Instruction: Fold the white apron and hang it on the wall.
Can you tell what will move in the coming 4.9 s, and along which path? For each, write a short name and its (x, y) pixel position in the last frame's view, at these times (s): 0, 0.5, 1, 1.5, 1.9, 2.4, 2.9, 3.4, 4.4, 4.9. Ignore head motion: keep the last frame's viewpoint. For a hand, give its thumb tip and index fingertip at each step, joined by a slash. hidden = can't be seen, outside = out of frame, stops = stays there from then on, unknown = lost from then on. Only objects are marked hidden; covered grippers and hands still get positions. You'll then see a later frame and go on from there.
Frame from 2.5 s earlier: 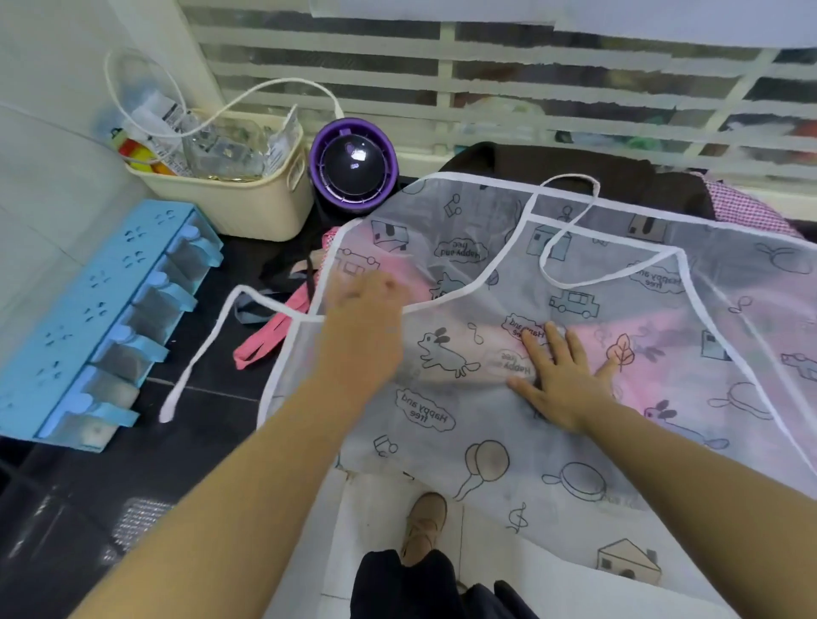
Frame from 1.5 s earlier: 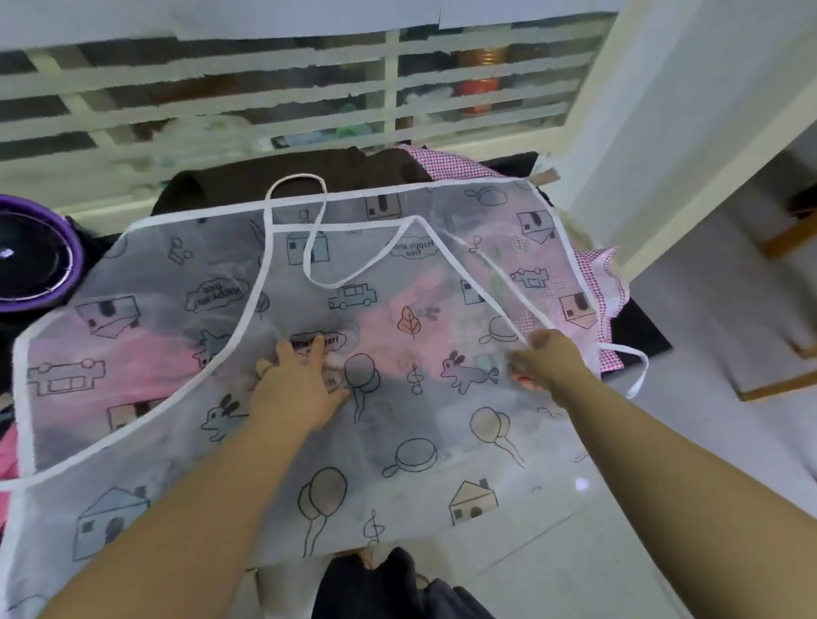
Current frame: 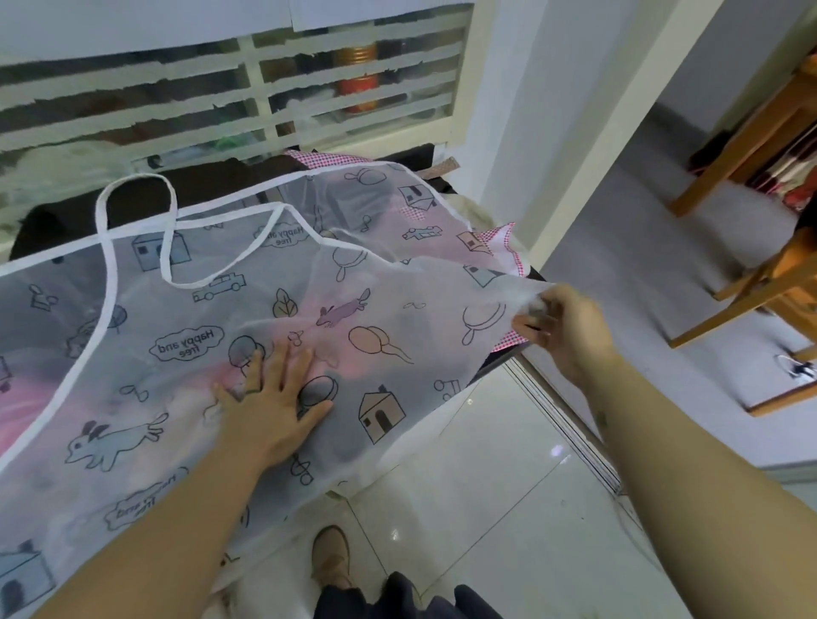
white translucent cartoon-print apron: (243, 364) (245, 362) (246, 361) (266, 368) (266, 358) (258, 342) (261, 344) (261, 351) (275, 368) (281, 377)
left hand: (327, 399)/(306, 344) (323, 413)/(298, 350) (314, 422)/(292, 356) (267, 398)/(256, 365) (178, 319)/(148, 286) (91, 210)/(99, 206) (130, 237)/(104, 223) (203, 293)/(172, 245) (312, 433)/(305, 390) (231, 605)/(253, 503)
right hand: (537, 299)/(539, 305) (529, 276)/(519, 304) (551, 326)/(548, 288) (382, 370)/(395, 327) (305, 254)/(318, 229) (269, 197)/(272, 197) (260, 144)/(264, 140) (290, 327)/(307, 287) (417, 442)/(397, 389) (432, 462)/(357, 409)

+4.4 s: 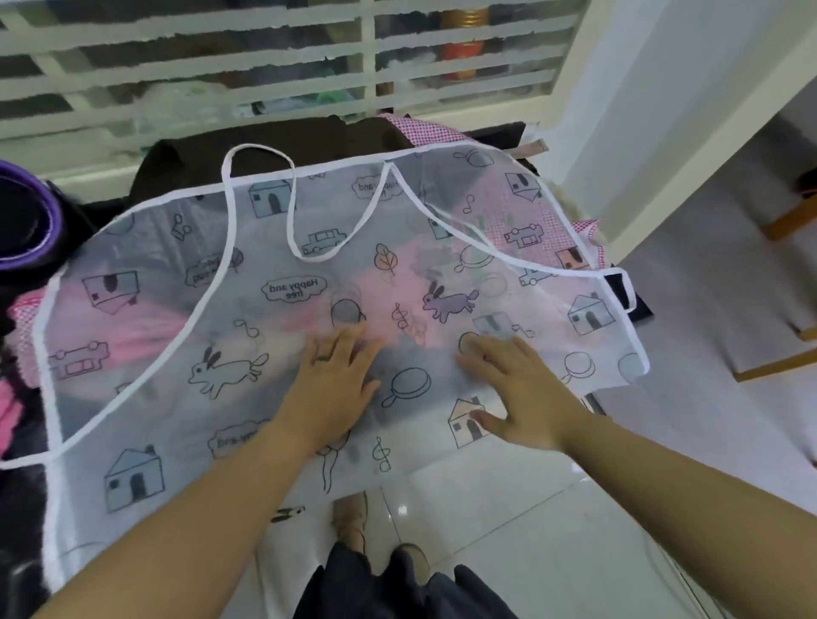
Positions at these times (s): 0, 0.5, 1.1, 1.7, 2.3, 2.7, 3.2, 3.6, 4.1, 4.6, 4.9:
white translucent cartoon-print apron: (347, 319) (351, 329) (349, 334) (325, 352) (320, 324) (353, 369) (351, 395) (347, 398) (342, 401) (319, 378) (301, 384)
left hand: (372, 387)/(371, 346) (278, 526)/(313, 439) (223, 504)/(266, 448) (136, 442)/(134, 447) (144, 382)/(180, 381) (177, 481)/(186, 489) (199, 579)/(241, 544) unknown
right hand: (474, 414)/(459, 360) (480, 439)/(417, 373) (461, 410)/(423, 376) (457, 336)/(471, 338) (408, 306)/(434, 311) (380, 487)/(348, 401) (304, 550)/(275, 505) unknown

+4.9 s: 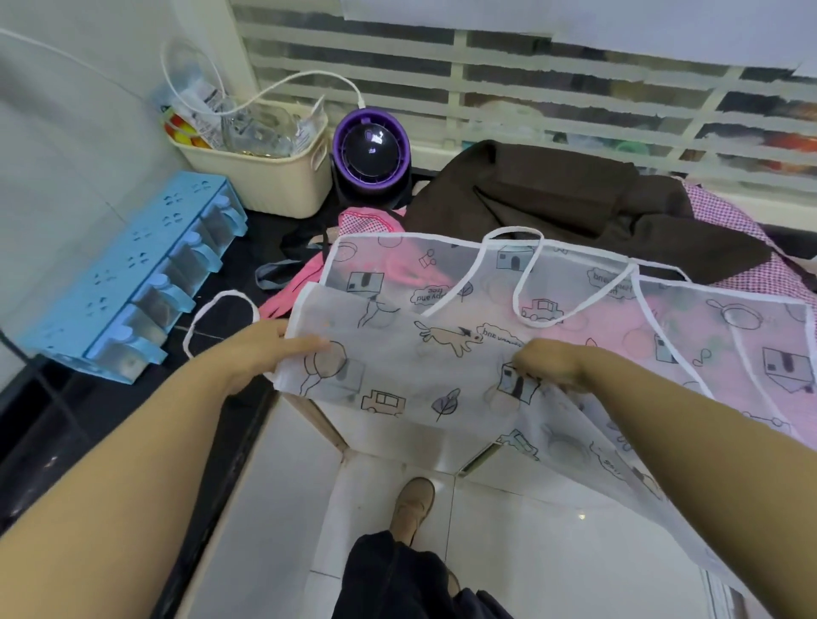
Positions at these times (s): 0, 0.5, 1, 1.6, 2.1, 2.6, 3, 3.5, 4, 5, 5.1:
white translucent cartoon-print apron: (517, 357) (514, 351) (525, 341) (532, 347) (531, 335) (527, 336) (521, 331) (558, 318) (537, 307) (528, 325) (528, 326)
left hand: (335, 343)/(329, 343) (306, 287)/(307, 280) (305, 294)/(301, 284) (485, 333)/(486, 309) (486, 312)/(480, 312) (493, 294)/(481, 301) (575, 327)/(591, 291) (660, 319)/(661, 334) (629, 296)/(653, 312) (610, 307)/(585, 323) (608, 303)/(577, 312)
right hand: (518, 366)/(519, 373) (521, 367)/(523, 373) (536, 336)/(539, 352) (525, 320)/(519, 310) (559, 254)/(563, 244) (689, 411)/(685, 414) (685, 352)/(688, 351) outside outside/(789, 353) (815, 414)/(786, 418) (811, 414)/(793, 421)

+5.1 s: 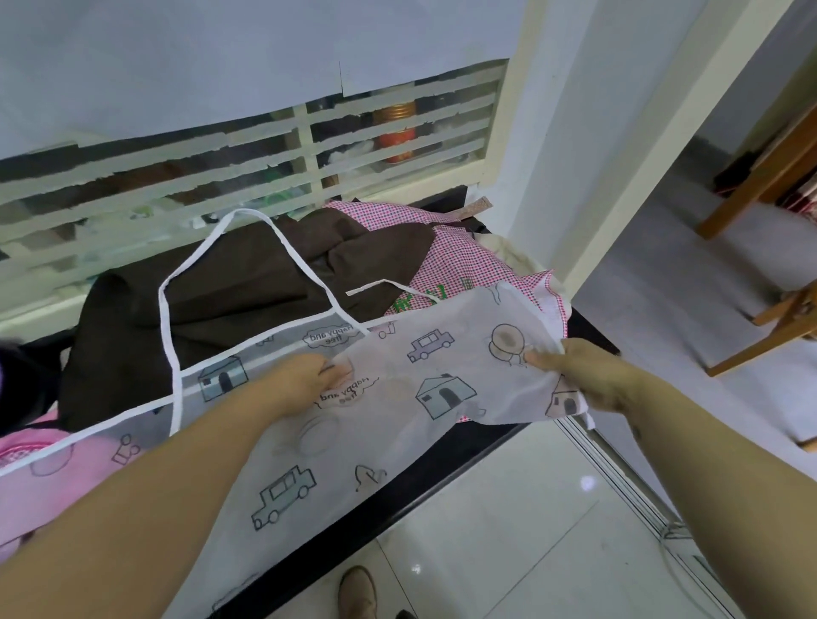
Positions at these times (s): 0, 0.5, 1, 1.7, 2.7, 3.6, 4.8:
white translucent cartoon-print apron: (287, 447) (315, 425) (290, 436) (287, 439) (291, 429) (291, 428) (306, 442)
left hand: (345, 363)/(327, 389) (324, 344)/(336, 327) (397, 422)/(382, 370) (392, 445)/(385, 394) (420, 428)/(414, 377) (405, 424)/(409, 388) (79, 510)/(51, 475)
right hand: (519, 359)/(516, 361) (525, 374)/(549, 394) (578, 356)/(576, 375) (562, 346)/(546, 344) (599, 318)/(603, 319) (453, 382)/(451, 354) (201, 468)/(193, 422)

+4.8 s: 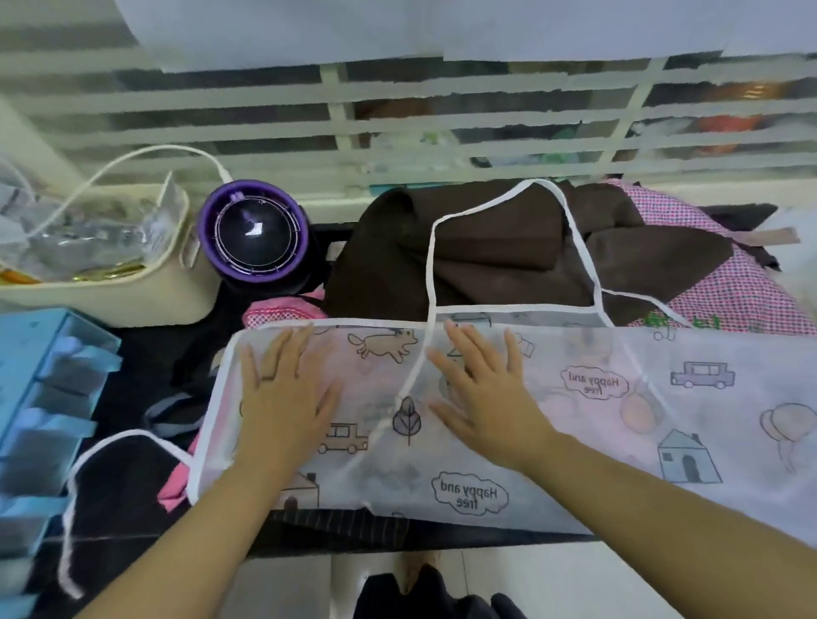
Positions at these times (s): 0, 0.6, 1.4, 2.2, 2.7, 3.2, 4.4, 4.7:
white translucent cartoon-print apron: (530, 421) (512, 423) (509, 428) (510, 427) (515, 430) (511, 427) (495, 421) (485, 421)
left hand: (332, 379)/(318, 340) (207, 481)/(227, 492) (384, 410)/(369, 375) (448, 425)/(441, 375) (469, 523)/(475, 454) (414, 522)/(443, 464) (327, 414)/(327, 426) (336, 407)/(334, 422)
right hand: (432, 395)/(431, 349) (406, 522)/(375, 457) (458, 345)/(462, 333) (609, 383)/(617, 342) (543, 505)/(535, 429) (556, 547)/(535, 484) (615, 422)/(615, 435) (521, 400)/(522, 395)

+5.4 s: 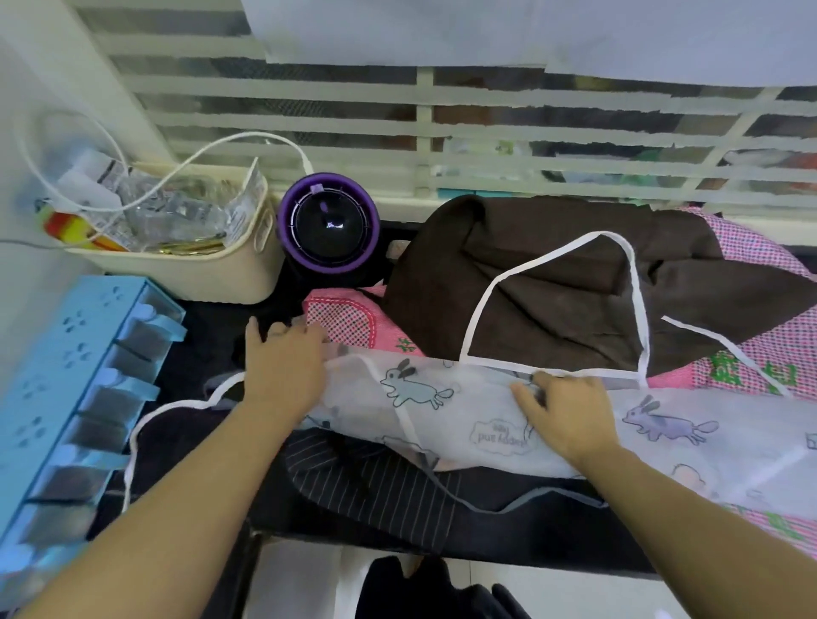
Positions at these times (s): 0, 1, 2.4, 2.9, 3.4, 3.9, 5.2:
white translucent cartoon-print apron: (523, 421) (544, 426) (527, 418) (517, 422) (528, 427) (511, 423) (517, 403)
left hand: (313, 357)/(311, 339) (491, 430)/(520, 399) (519, 463)/(590, 407) (514, 488)/(583, 420) (547, 457)/(610, 414) (547, 457)/(583, 413) (271, 394)/(277, 395)
right hand: (517, 381)/(541, 405) (537, 412)/(530, 401) outside outside outside (607, 487)/(589, 415) (616, 412)/(613, 404)

